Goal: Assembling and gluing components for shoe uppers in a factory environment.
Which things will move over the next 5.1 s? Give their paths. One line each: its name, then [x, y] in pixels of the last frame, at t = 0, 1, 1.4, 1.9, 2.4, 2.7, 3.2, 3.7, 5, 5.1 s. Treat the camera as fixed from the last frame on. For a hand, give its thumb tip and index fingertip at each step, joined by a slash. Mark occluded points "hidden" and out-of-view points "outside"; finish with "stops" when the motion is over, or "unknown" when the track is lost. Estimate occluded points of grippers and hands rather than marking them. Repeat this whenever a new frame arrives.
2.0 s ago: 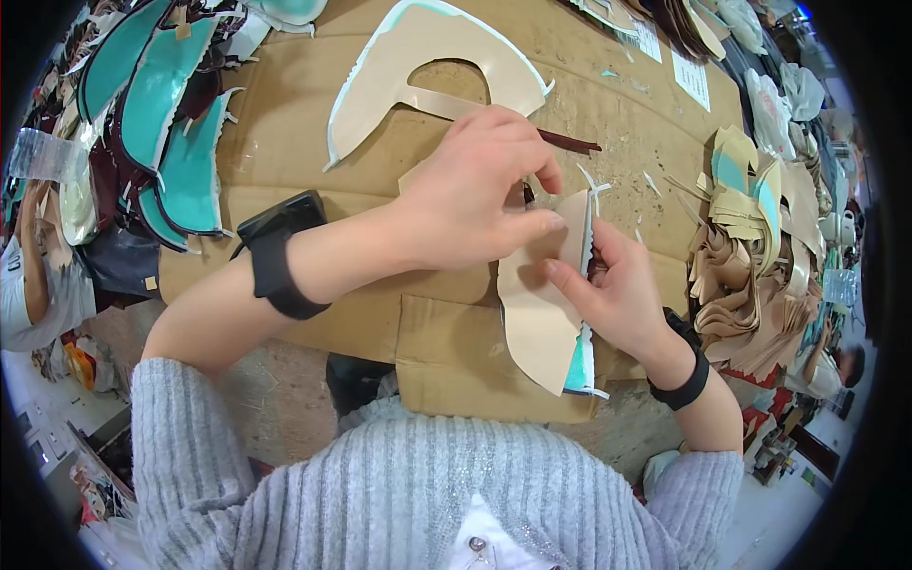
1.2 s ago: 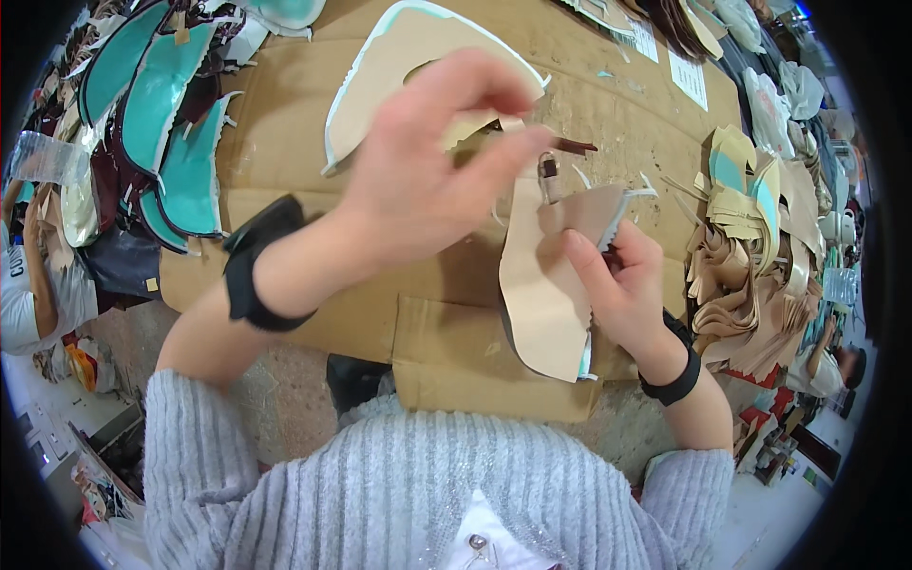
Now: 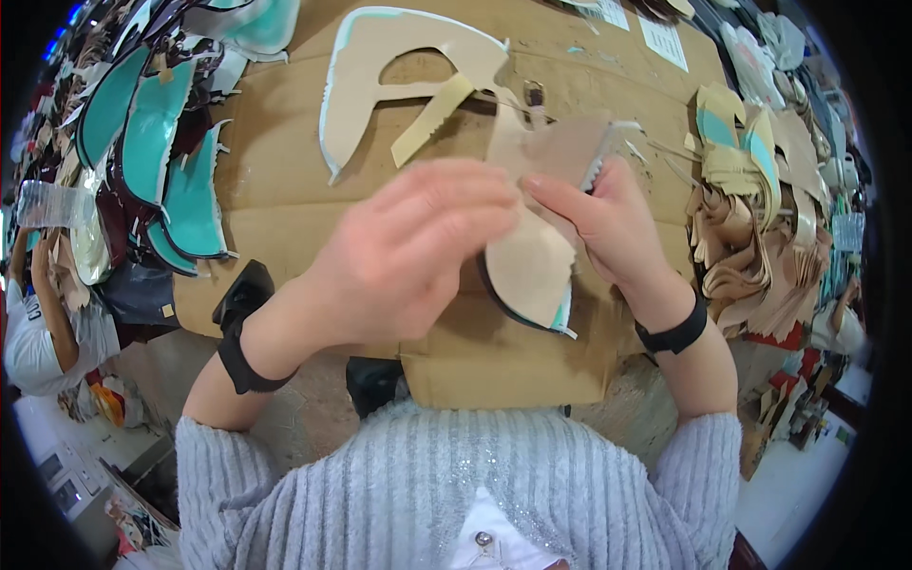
maroon shoe upper with beige lining and buckle strap: [539, 207] [519, 204] [506, 207] [508, 200] [499, 197] [500, 194] [494, 201] [505, 202] [504, 190] [502, 192]
left hand: [465, 227]/[494, 207] [464, 255]/[494, 236] [464, 189]/[448, 181] [471, 202]/[445, 196] [468, 183]/[442, 190] [470, 184]/[441, 188] [476, 182]/[449, 190] [468, 223]/[437, 256] [420, 199]/[410, 240] [437, 238]/[415, 264]
right hand: [533, 180]/[525, 173] [525, 186]/[507, 183] [516, 199]/[507, 182] [518, 181]/[515, 174] [511, 180]/[506, 164] [514, 184]/[507, 166] [505, 183]/[497, 175] [516, 174]/[511, 179] [518, 179]/[518, 151] [520, 176]/[518, 150]

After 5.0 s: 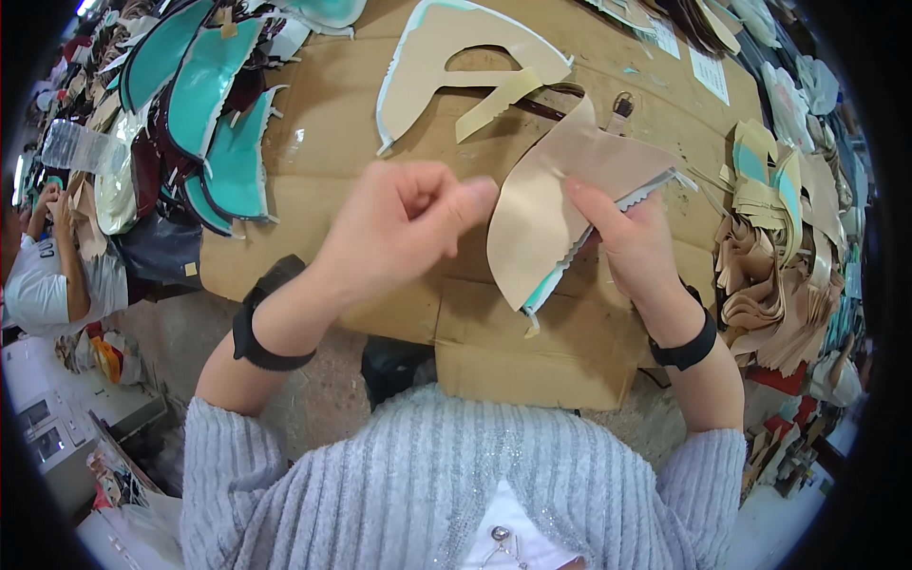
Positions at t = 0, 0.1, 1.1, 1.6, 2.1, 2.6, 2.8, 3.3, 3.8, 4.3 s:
maroon shoe upper with beige lining and buckle strap: [556, 192] [557, 193] [556, 192] [537, 175] [629, 130] [632, 167] [621, 139] [613, 141] [615, 161] [606, 169]
left hand: [481, 188]/[464, 227] [492, 229]/[466, 251] [542, 178]/[511, 167] [527, 146]/[491, 169] [534, 118]/[523, 122] [576, 217]/[555, 186] [561, 190]/[562, 179] [579, 218]/[600, 184] [570, 226]/[575, 206] [542, 214]/[550, 206]
right hand: [572, 183]/[572, 157] [574, 181]/[572, 156] [570, 189]/[563, 172] [626, 174]/[617, 139] [589, 211]/[590, 163] [617, 226]/[602, 134] [676, 177]/[654, 90] [708, 183]/[644, 142] [686, 236]/[642, 136] [652, 279]/[629, 127]

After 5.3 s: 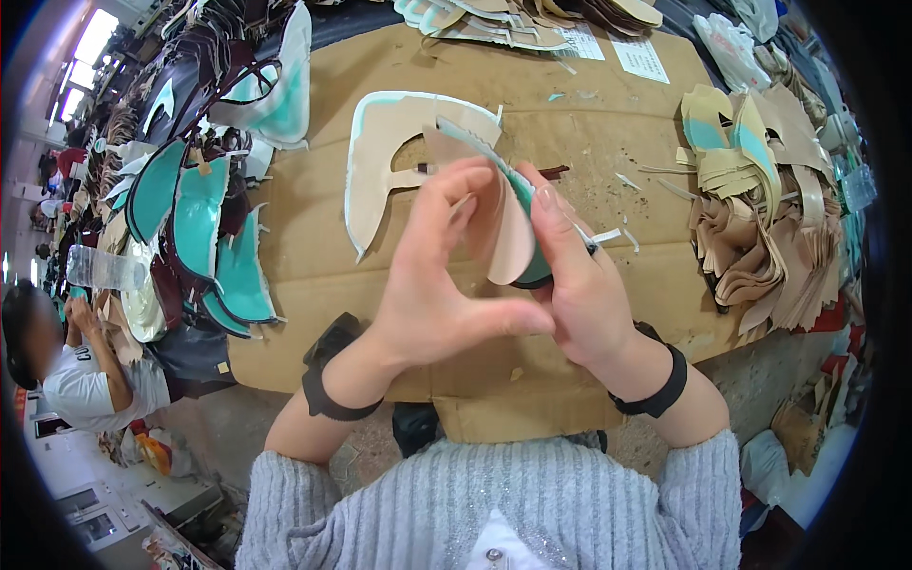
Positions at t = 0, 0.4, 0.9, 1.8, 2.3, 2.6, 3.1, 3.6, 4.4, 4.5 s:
maroon shoe upper with beige lining and buckle strap: [506, 211] [482, 204] [488, 209] [493, 221] [489, 227] [491, 229] [491, 227] [496, 227] [518, 219] [521, 221]
left hand: [538, 302]/[484, 176] [389, 182]/[414, 157] [430, 188]/[434, 182] [470, 228]/[461, 226] [465, 227]/[456, 202] [468, 227]/[463, 206] [469, 229]/[465, 208] [473, 230]/[468, 208] [534, 299]/[498, 225] [531, 296]/[504, 226]
right hand: [548, 185]/[509, 170] [553, 187]/[517, 172] [544, 190]/[518, 161] [546, 193]/[546, 149] [518, 186]/[519, 192] [518, 196]/[513, 201] [519, 199]/[519, 204] [532, 196]/[514, 199] [518, 185]/[536, 203] [505, 199]/[537, 201]

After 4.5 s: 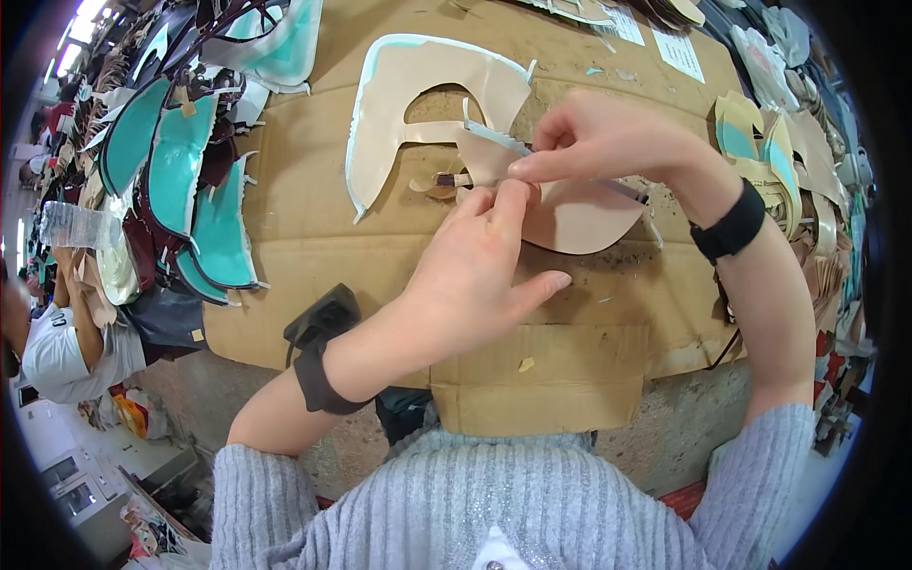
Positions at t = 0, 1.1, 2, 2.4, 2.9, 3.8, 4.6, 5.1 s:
maroon shoe upper with beige lining and buckle strap: [549, 197] [512, 214] [534, 216] [536, 231] [531, 246] [537, 215] [507, 272] [512, 292]
left hand: [550, 281]/[530, 199] [501, 216]/[488, 196] [489, 215]/[464, 234] [499, 210]/[476, 220] [511, 209]/[492, 224] [549, 248]/[518, 240] [488, 216]/[499, 170] [496, 248]/[475, 237]
right hand: [533, 170]/[566, 177] [519, 196]/[510, 197] [561, 195]/[553, 170] [547, 212]/[543, 187] [537, 225]/[522, 199] [531, 248]/[517, 209] [507, 259]/[499, 256] [496, 271]/[500, 285]

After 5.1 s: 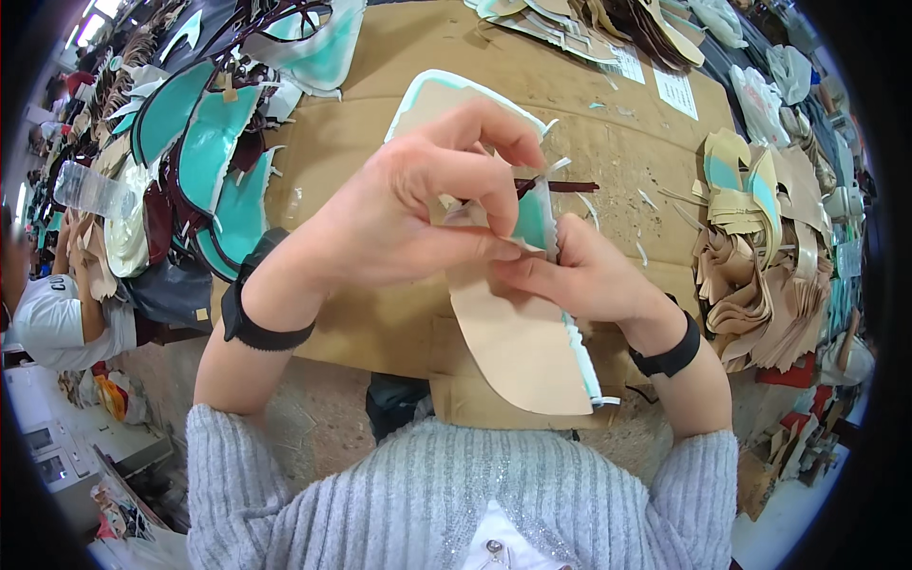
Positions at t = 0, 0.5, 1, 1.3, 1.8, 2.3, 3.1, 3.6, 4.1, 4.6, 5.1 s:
maroon shoe upper with beige lining and buckle strap: [513, 285] [500, 279] [495, 275] [502, 252] [509, 255] [505, 274] [499, 288] [530, 261] [517, 263] [525, 262] [520, 244]
left hand: [503, 244]/[488, 232] [508, 251]/[495, 224] [520, 222]/[500, 220] [477, 167]/[480, 127] [501, 234]/[484, 208] [496, 197]/[484, 157] [522, 240]/[505, 235] [500, 292]/[519, 257] [467, 312]/[492, 292] [476, 341]/[518, 287] [468, 324]/[512, 291]
right hand: [500, 267]/[501, 282] [492, 292]/[513, 295] [488, 287]/[490, 280] [498, 249]/[492, 248] [517, 241]/[501, 226] [512, 246]/[504, 263] [500, 290]/[508, 302] [517, 222]/[510, 248] [508, 226]/[506, 268] [515, 215]/[503, 257] [509, 224]/[503, 235]

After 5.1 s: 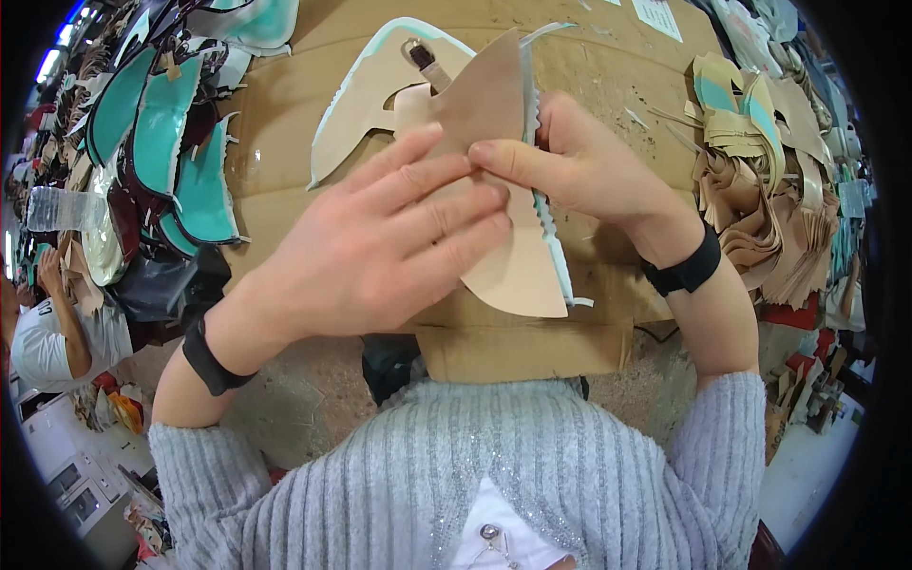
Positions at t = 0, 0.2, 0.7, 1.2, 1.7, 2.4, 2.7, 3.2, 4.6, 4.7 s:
maroon shoe upper with beige lining and buckle strap: [496, 168] [490, 158] [496, 121] [482, 135] [476, 137] [518, 180] [537, 220] [541, 262] [530, 273] [526, 278]
left hand: [447, 266]/[493, 222] [467, 271]/[499, 250] [433, 232]/[447, 213] [456, 120]/[438, 116] [445, 117]/[429, 120] [498, 277]/[514, 230] [516, 293]/[535, 277] [555, 341]/[556, 274] [499, 222]/[510, 193] [464, 99]/[477, 85]
right hand: [479, 146]/[477, 163] [481, 152]/[481, 159] [504, 108]/[492, 100] [510, 118]/[491, 104] [536, 90]/[482, 95] [545, 133]/[517, 144] [546, 188]/[523, 199] [579, 308]/[558, 249] [564, 313]/[547, 292] [562, 312]/[541, 302]

